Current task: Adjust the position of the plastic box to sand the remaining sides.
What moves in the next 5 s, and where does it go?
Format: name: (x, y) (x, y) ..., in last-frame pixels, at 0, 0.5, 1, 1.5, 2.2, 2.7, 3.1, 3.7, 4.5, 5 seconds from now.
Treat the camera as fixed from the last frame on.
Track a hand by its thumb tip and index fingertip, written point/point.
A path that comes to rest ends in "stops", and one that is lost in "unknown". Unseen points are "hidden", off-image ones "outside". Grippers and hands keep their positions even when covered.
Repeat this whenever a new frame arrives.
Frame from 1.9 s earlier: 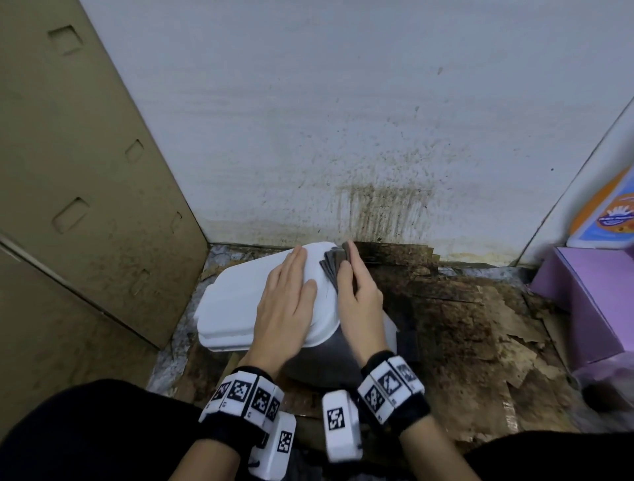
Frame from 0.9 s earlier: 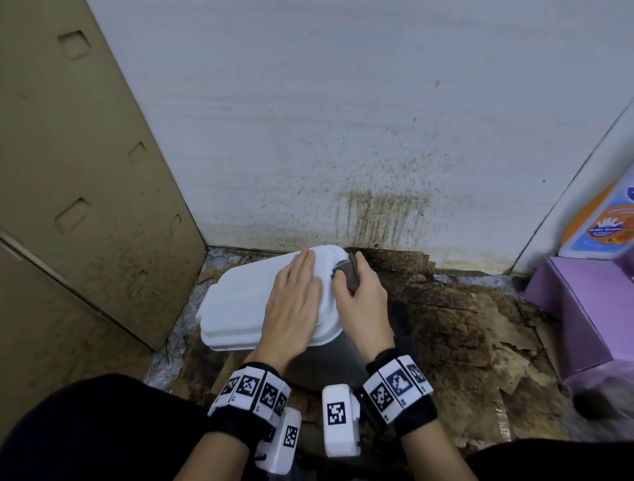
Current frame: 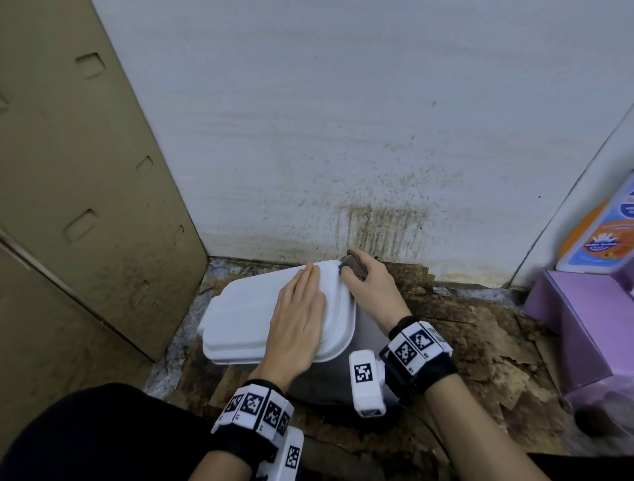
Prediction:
grey plastic box with white lid: (282, 317) (288, 317) (303, 323) (302, 330) (306, 329) (308, 327) (315, 326) (373, 336) (368, 337) (364, 335)
folded dark grey sandpaper: (354, 265) (359, 285) (374, 321) (320, 332) (357, 342) (378, 316) (386, 302) (454, 322) (463, 350) (439, 374)
left hand: (318, 294)/(318, 264) (322, 299)/(315, 264) (304, 296)/(299, 265) (281, 292)/(279, 262) (293, 292)/(289, 261) (331, 303)/(320, 267) (352, 300)/(357, 276) (308, 314)/(305, 295) (306, 313)/(280, 309) (306, 288)/(284, 279)
right hand: (344, 265)/(346, 248) (362, 288)/(359, 271) (376, 321)/(375, 311) (322, 345)/(332, 313) (361, 348)/(370, 331) (381, 313)/(383, 298) (396, 292)/(398, 277) (455, 320)/(461, 307) (444, 340)/(466, 329) (419, 358)/(463, 358)

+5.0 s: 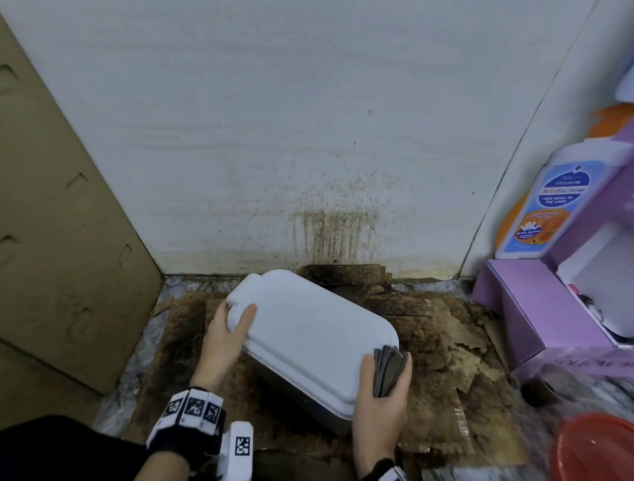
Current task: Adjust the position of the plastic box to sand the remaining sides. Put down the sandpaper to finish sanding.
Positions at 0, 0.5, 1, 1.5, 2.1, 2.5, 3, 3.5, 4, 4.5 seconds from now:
folded dark grey sandpaper: (387, 369) (400, 319) (391, 321) (374, 372) (360, 331) (365, 348) (369, 333) (306, 347) (328, 351) (360, 337)
left hand: (254, 299)/(235, 292) (271, 330)/(241, 326) (305, 343)/(276, 347) (285, 322)/(271, 317) (295, 346)/(274, 350) (291, 348)/(282, 340) (292, 342)/(280, 337) (272, 331)/(260, 313) (315, 325)/(316, 317) (344, 310)/(344, 311)
right hand: (368, 356)/(409, 350) (389, 312)/(399, 302) (373, 312)/(375, 313) (360, 352)/(377, 350) (337, 324)/(350, 313) (343, 340)/(365, 326) (356, 331)/(378, 306) (314, 340)/(308, 311) (335, 346)/(346, 336) (369, 327)/(377, 318)

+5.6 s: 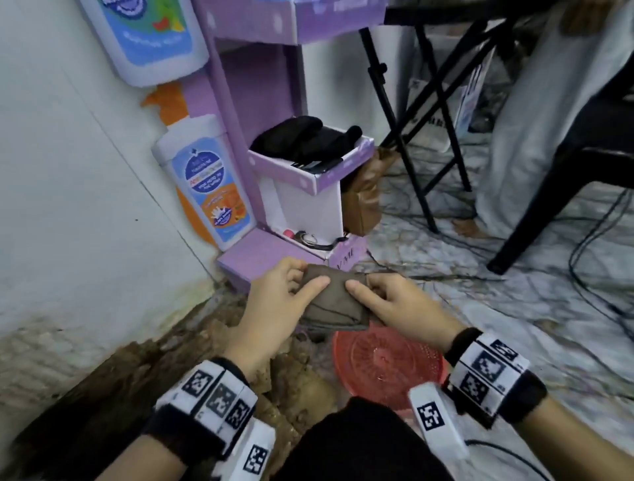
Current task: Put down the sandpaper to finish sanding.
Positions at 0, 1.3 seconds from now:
folded dark grey sandpaper: (334, 298) (350, 392)
left hand: (326, 277)/(315, 269) (342, 382)/(343, 366)
right hand: (350, 282)/(366, 307) (368, 392)/(369, 400)

